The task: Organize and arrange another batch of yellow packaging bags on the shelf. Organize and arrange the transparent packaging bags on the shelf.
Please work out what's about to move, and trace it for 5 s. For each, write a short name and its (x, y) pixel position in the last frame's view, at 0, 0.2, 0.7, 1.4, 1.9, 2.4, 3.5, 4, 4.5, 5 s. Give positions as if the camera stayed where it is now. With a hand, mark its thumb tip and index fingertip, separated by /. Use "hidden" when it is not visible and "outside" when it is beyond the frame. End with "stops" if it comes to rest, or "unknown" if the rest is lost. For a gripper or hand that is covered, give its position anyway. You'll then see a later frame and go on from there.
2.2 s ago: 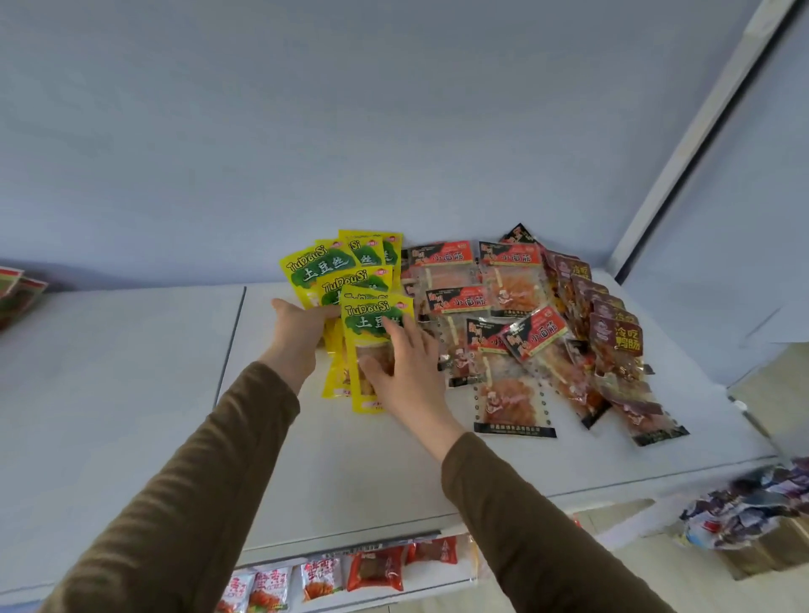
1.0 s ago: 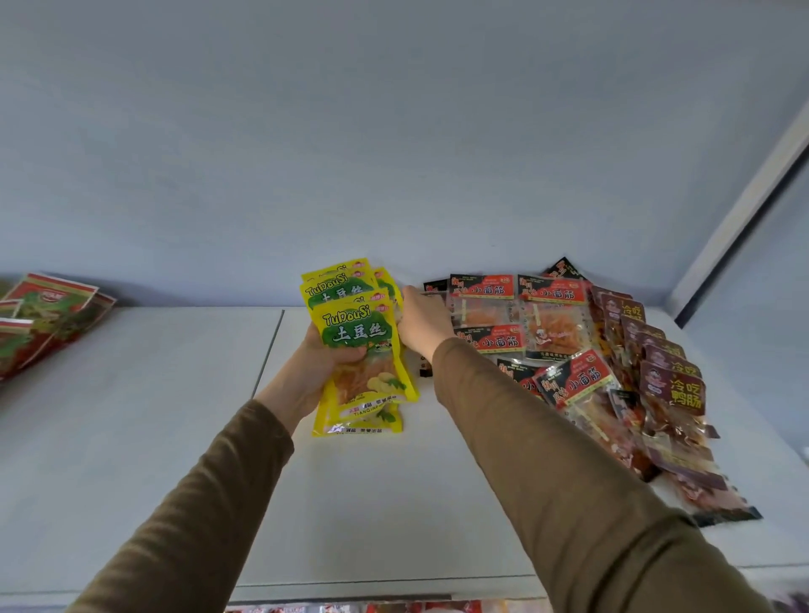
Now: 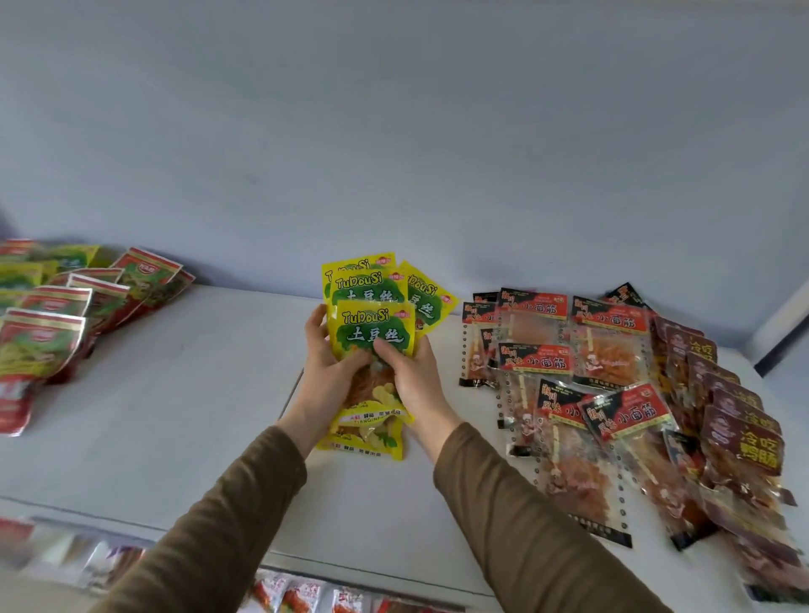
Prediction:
bunch of yellow snack bags: (373, 350) (358, 347) (172, 349) (137, 354) (143, 353) (116, 349) (168, 307) stops
bunch of transparent bags with red-black tops: (556, 411) (556, 411) (556, 411) (556, 411) (556, 411) (556, 411) (556, 411) (556, 411) (528, 414) (543, 422)
left hand: (369, 355)/(336, 308) (356, 353)/(333, 299) (133, 361)/(135, 302) (96, 378)/(69, 312) (85, 432)/(99, 359) (76, 432)/(74, 362) (281, 412)/(279, 341) (500, 469)/(485, 392) (534, 460)/(492, 378) (544, 466)/(494, 373)
right hand: (371, 342)/(388, 329) (360, 335)/(380, 324) (145, 331)/(205, 305) (130, 327)/(182, 303) (148, 336)/(192, 311) (83, 326)/(151, 305) (299, 409)/(313, 369) (557, 467)/(549, 424) (562, 456)/(571, 400) (585, 474)/(603, 420)

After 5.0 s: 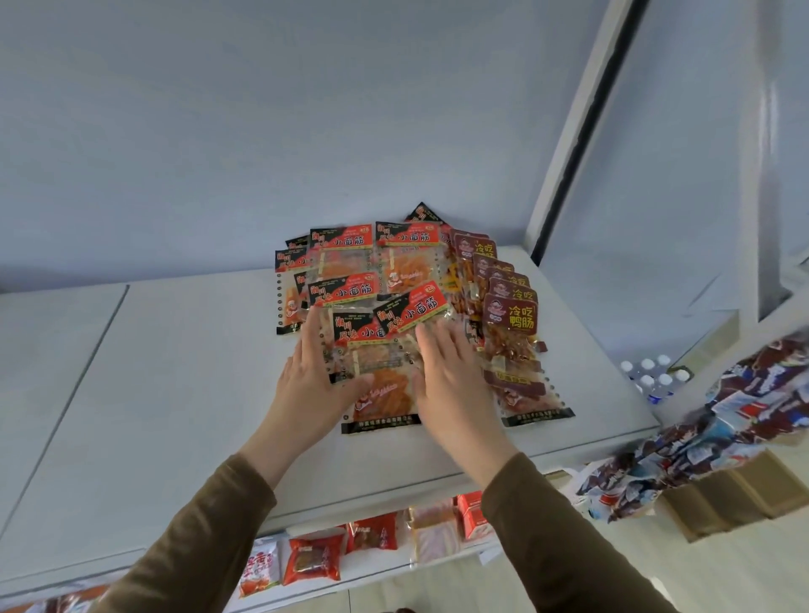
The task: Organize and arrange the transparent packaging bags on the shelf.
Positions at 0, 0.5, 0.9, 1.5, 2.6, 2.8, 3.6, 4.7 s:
bunch of transparent bags with red-black tops: (373, 335) (367, 325) (372, 329) (339, 331) (303, 313) (290, 308) (277, 293) (308, 286)
left hand: (376, 372)/(320, 301) (375, 362)/(323, 299) (384, 364)/(329, 294) (353, 337)/(352, 318) (291, 319)/(294, 317) (276, 309)/(284, 301) (273, 302)/(286, 282) (294, 276)/(287, 272)
right hand: (416, 369)/(424, 320) (379, 364)/(407, 305) (429, 341)/(438, 296) (372, 358)/(367, 317) (344, 238)/(338, 246) (375, 231)/(368, 240) (373, 280)/(381, 255) (304, 277)/(326, 245)

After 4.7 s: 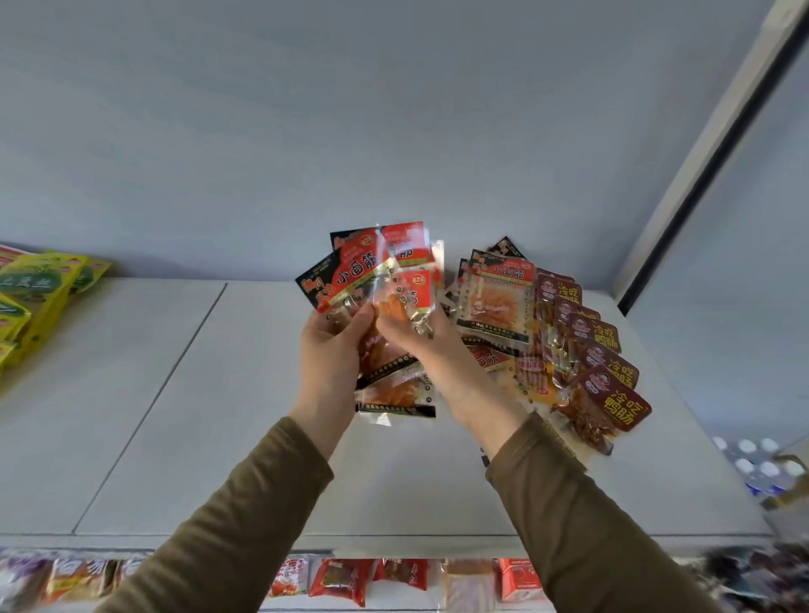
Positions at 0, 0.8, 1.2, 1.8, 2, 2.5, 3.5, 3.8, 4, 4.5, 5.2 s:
bunch of transparent bags with red-black tops: (379, 316) (343, 326) (348, 330) (336, 337) (346, 336) (362, 350) (178, 316) (179, 323) (176, 318) (165, 319) (101, 315)
left hand: (368, 307)/(362, 302) (358, 348)/(353, 339) (368, 348)/(360, 339) (363, 354)/(361, 352) (377, 351)/(370, 346) (381, 338)/(388, 343) (77, 318)/(30, 294) (73, 332)/(68, 290) (67, 336)/(33, 280) (43, 345)/(14, 284) (49, 344)/(33, 281)
right hand: (379, 312)/(402, 281) (450, 376)/(473, 358) (449, 422)/(489, 352) (506, 356)/(492, 362) (476, 323)/(467, 319) (376, 333)/(407, 281) (80, 310)/(131, 281) (66, 312)/(100, 278) (67, 314)/(102, 275) (69, 346)/(56, 319) (97, 346)/(91, 326)

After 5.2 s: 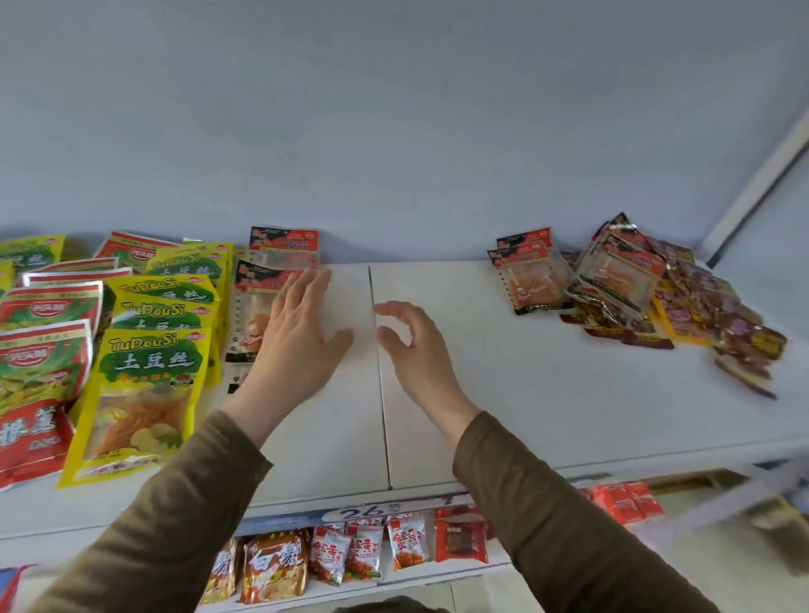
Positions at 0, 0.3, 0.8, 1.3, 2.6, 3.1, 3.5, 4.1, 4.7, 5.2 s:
bunch of transparent bags with red-black tops: (617, 272) (617, 272) (617, 272) (617, 272) (603, 286) (615, 288) (613, 299) (590, 294) (546, 294) (530, 292)
left hand: (348, 325)/(323, 266) (461, 339)/(441, 288) (566, 300)/(534, 278) (593, 283)/(532, 272) (633, 267)/(630, 268) (683, 260)/(670, 273) (667, 274)/(651, 271) (620, 276)/(620, 270) (581, 286)/(580, 275) (570, 288)/(570, 273)
right hand: (383, 327)/(374, 308) (491, 323)/(486, 304) (579, 322)/(586, 287) (627, 293)/(631, 274) (732, 302)/(735, 274) (697, 308)/(706, 287) (719, 284)/(718, 260) (734, 270)/(721, 256) (664, 315)/(667, 272) (682, 272)/(682, 268)

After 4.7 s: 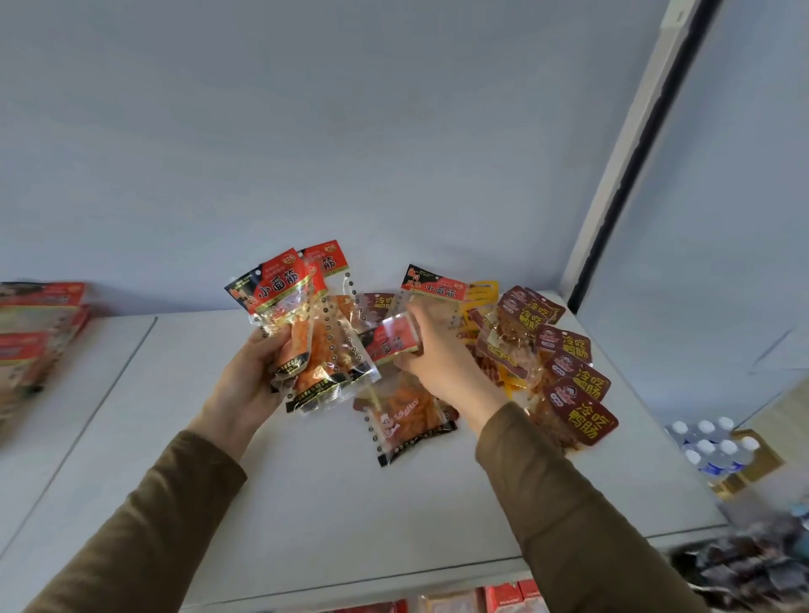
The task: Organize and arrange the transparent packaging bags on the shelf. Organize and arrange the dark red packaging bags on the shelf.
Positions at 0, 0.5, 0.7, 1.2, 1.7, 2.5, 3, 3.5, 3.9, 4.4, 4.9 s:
bunch of transparent bags with red-black tops: (316, 331) (287, 332) (284, 336) (325, 315) (270, 337) (159, 376) (137, 379) (81, 379) stops
bunch of dark red snack bags: (394, 386) (394, 386) (394, 386) (394, 386) (394, 386) (394, 386) (394, 386) (394, 386) (394, 386) (373, 357) (384, 356)
left hand: (291, 331)/(305, 316) (262, 337)/(274, 317) (258, 341)/(266, 323) (277, 333)/(297, 313) (232, 343)/(241, 332) (88, 366)/(50, 317) (59, 372)/(28, 307) (47, 354)/(37, 299) (178, 375)/(186, 328) (359, 364)/(342, 323) (389, 344)/(354, 322)
right hand: (396, 355)/(405, 303) (444, 298)/(452, 292) (433, 294)/(434, 288) (366, 245)/(353, 245) (270, 273)/(263, 281) (92, 354)/(119, 334) (60, 351)/(93, 330) (96, 350)/(135, 313) (197, 369)/(210, 336) (408, 382)/(407, 355) (388, 394)/(403, 353)

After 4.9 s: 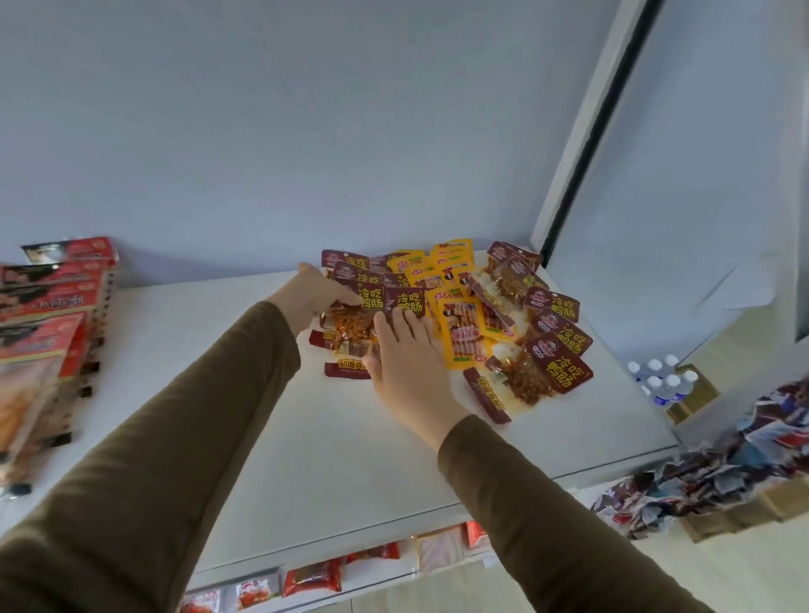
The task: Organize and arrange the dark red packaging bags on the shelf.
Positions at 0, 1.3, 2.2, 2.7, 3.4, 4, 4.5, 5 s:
bunch of dark red snack bags: (360, 313) (340, 300) (372, 364) (375, 363) (288, 347) (163, 346) (116, 377) (91, 377)
left hand: (366, 301)/(329, 282) (347, 265)/(336, 256) (374, 274)/(337, 264) (355, 282)/(360, 281) (272, 291)/(262, 280) (166, 288)/(124, 258) (162, 331)/(147, 299) (359, 289)/(357, 267)
right hand: (366, 350)/(380, 310) (363, 355)/(379, 312) (376, 365)/(398, 312) (369, 388)/(377, 345) (265, 377)/(291, 327) (127, 382)/(153, 330) (104, 430)/(130, 369) (369, 349)/(375, 323)

